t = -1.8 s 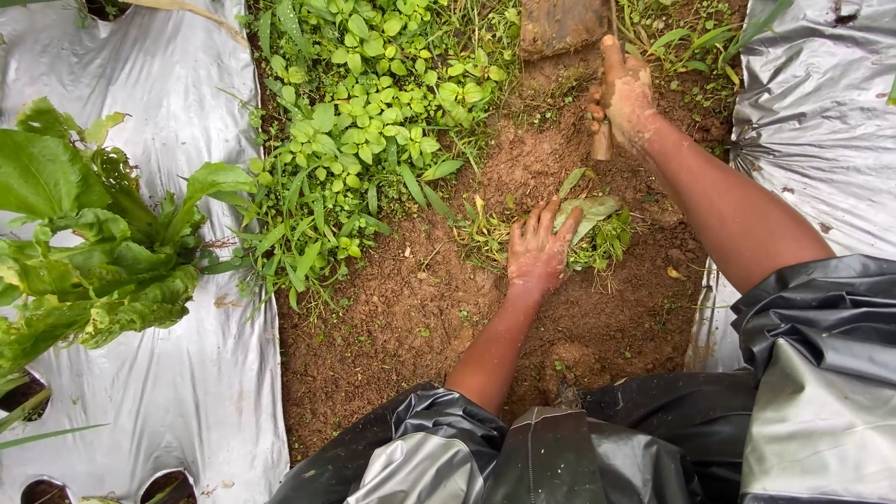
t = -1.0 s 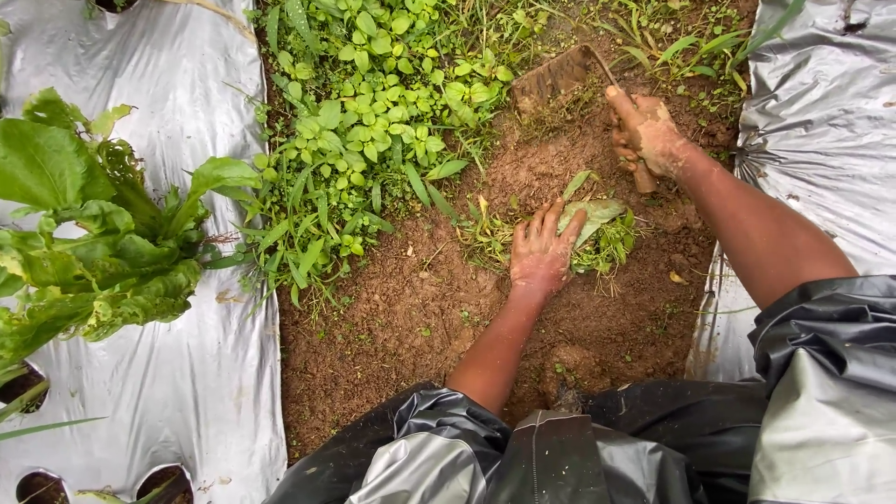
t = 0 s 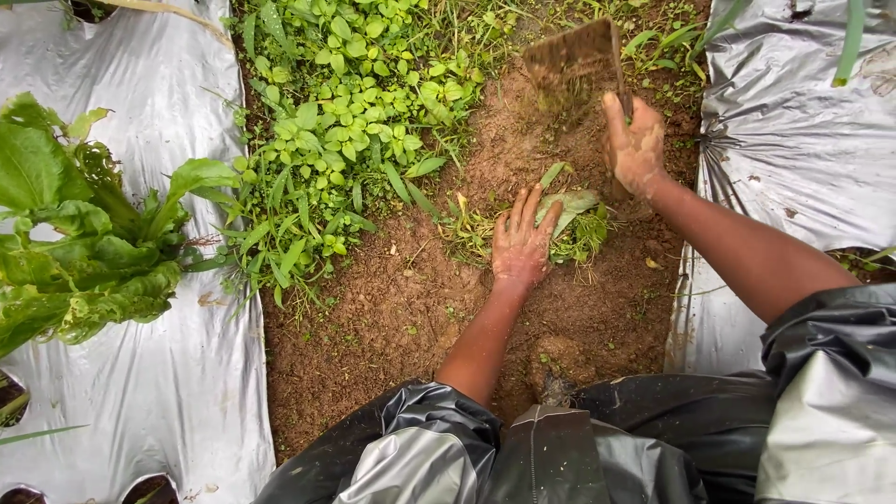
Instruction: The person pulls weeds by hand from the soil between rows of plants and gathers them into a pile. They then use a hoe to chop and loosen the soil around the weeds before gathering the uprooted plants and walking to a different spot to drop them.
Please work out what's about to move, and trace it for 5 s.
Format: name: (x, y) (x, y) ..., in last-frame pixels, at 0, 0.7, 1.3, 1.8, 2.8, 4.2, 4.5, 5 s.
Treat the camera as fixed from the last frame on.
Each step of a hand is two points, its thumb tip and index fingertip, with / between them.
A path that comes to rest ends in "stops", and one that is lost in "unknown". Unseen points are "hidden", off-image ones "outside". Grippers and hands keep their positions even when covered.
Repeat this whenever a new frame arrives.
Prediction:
short hand hoe with wooden handle: (585, 62) (592, 103) (576, 115) (577, 70) (559, 161) (516, 235) (544, 165) (532, 188)
bunch of uprooted green weeds: (539, 228) (534, 229) (524, 232) (536, 229) (523, 232) (474, 266) (486, 258) (486, 257)
left hand: (515, 242)/(558, 202) (535, 233)/(556, 199) (524, 251)/(554, 196) (520, 262)/(556, 196) (526, 248)/(556, 195) (485, 293)/(498, 238) (505, 291)/(502, 232) (496, 287)/(506, 230)
right hand: (608, 97)/(605, 120) (604, 128)/(593, 148) (590, 139)/(582, 163) (590, 93)/(590, 118) (586, 200)/(574, 219) (522, 251)/(521, 263) (566, 190)/(564, 212) (565, 221)/(554, 238)

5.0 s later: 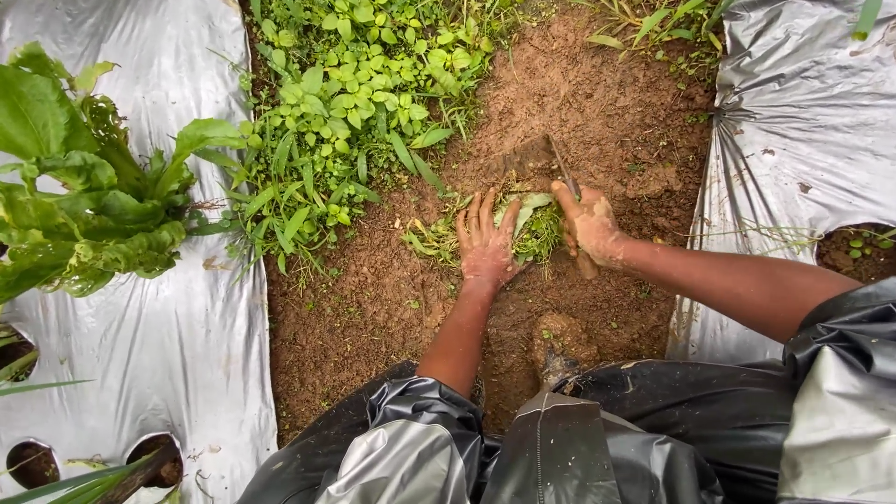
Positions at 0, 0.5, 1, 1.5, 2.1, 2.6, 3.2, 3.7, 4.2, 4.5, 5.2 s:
short hand hoe with wooden handle: (540, 157) (610, 93) (567, 134) (575, 112) (573, 52) (547, 38) (559, 22) (512, 76) (522, 67) (506, 82) (511, 96)
bunch of uprooted green weeds: (491, 230) (490, 232) (444, 225) (450, 226) stops
left hand: (501, 260)/(512, 201) (497, 250)/(514, 198) (416, 227)/(456, 191) (455, 260)/(467, 195) (412, 252)/(467, 191) (426, 251)/(467, 193) (420, 254)/(468, 196) (458, 223)/(468, 197) stops
right hand: (573, 191)/(561, 209) (638, 115)/(633, 136) (598, 146)/(601, 171) (626, 113)/(614, 135) (595, 61)/(602, 78) (564, 56)/(561, 75) (570, 55)/(568, 73) (528, 92)/(527, 108) (537, 85)/(537, 101) (520, 98)/(522, 116) (524, 111)/(522, 130)

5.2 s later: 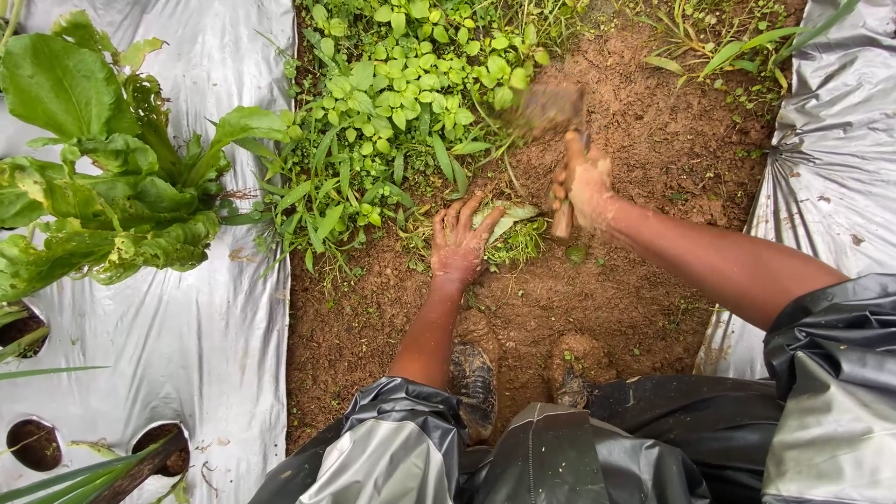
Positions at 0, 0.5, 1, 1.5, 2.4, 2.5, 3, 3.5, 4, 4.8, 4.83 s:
short hand hoe with wooden handle: (559, 111) (543, 167) (533, 174) (515, 185) (574, 117) (554, 138) (571, 75) (545, 78) (512, 118) (506, 74) (491, 84)
left hand: (486, 228)/(500, 206) (488, 223)/(506, 200) (483, 234)/(501, 205) (484, 222)/(503, 200) (479, 234)/(498, 194) (479, 239)/(499, 195) (495, 270)/(497, 203) stops
right hand: (572, 128)/(564, 145) (541, 203)/(537, 216) (544, 204)/(540, 223) (524, 234)/(525, 238) (580, 154)/(567, 171) (561, 177)/(552, 189) (592, 108)/(573, 143) (554, 113)/(551, 134) (532, 137)/(531, 156) (537, 115)/(532, 138) (526, 122)/(523, 142)

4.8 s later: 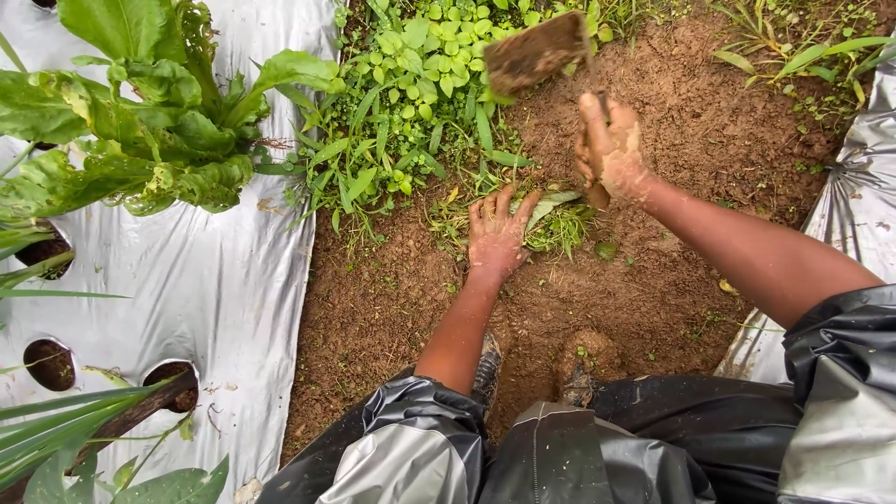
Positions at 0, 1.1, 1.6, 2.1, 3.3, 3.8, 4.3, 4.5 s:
short hand hoe with wooden handle: (547, 56) (545, 146) (552, 118) (581, 127) (520, 149) (445, 54) (456, 22) (475, 91)
left hand: (520, 252)/(532, 193) (521, 236)/(543, 188) (523, 259)/(539, 181) (520, 239)/(543, 184) (521, 242)/(541, 187) (529, 263)/(535, 182) (516, 254)/(537, 183) (513, 219)/(544, 183)
right hand: (579, 101)/(571, 123) (572, 174)/(570, 201) (584, 145)/(580, 170) (603, 151)/(589, 177) (549, 196)/(558, 202) (503, 98)/(519, 123) (513, 58)/(521, 95) (515, 105)/(531, 133)

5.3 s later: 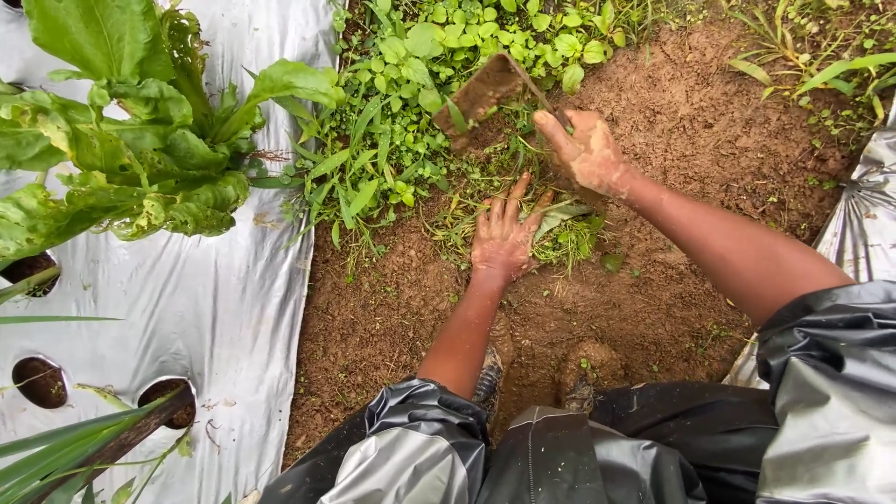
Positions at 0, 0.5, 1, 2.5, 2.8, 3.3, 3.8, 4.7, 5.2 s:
short hand hoe with wooden handle: (493, 99) (513, 138) (545, 64) (510, 145) (533, 160) (552, 141) (563, 216) outside outside
bunch of uprooted green weeds: (519, 224) (518, 229) (521, 226) (511, 228) (511, 237) (509, 231) (510, 220) outside outside
left hand: (520, 200)/(552, 195) (522, 229)/(547, 200) (501, 255)/(546, 195) (529, 269)/(546, 199) (532, 297)/(556, 214) (518, 241)/(561, 217) (511, 214)/(545, 226) outside outside
right hand: (544, 120)/(544, 137) (556, 149)/(575, 172) (585, 91)/(575, 117) (547, 160)/(554, 183) (562, 185)/(564, 213) (574, 165)/(568, 198) (561, 247)/(547, 265) outside outside

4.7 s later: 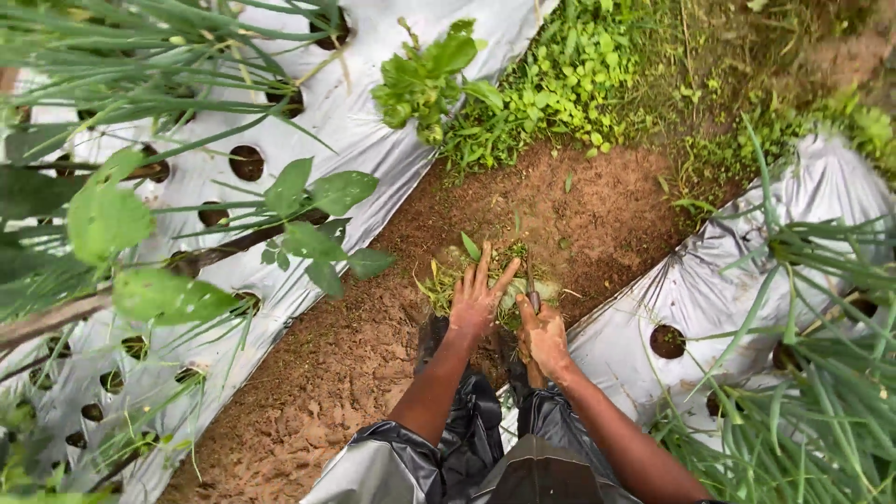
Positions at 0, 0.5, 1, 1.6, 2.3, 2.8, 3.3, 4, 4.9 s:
short hand hoe with wooden handle: (531, 287) (476, 316) (371, 366) outside outside outside outside outside outside
bunch of uprooted green weeds: (486, 287) (431, 342) (340, 419) outside outside outside outside outside outside
left hand: (479, 296)/(516, 258) (456, 371)/(430, 299) (369, 429)/(303, 387) outside outside outside outside outside outside
right hand: (524, 297)/(524, 320) (477, 329)/(490, 346) (367, 380)/(395, 378) outside outside outside outside outside outside

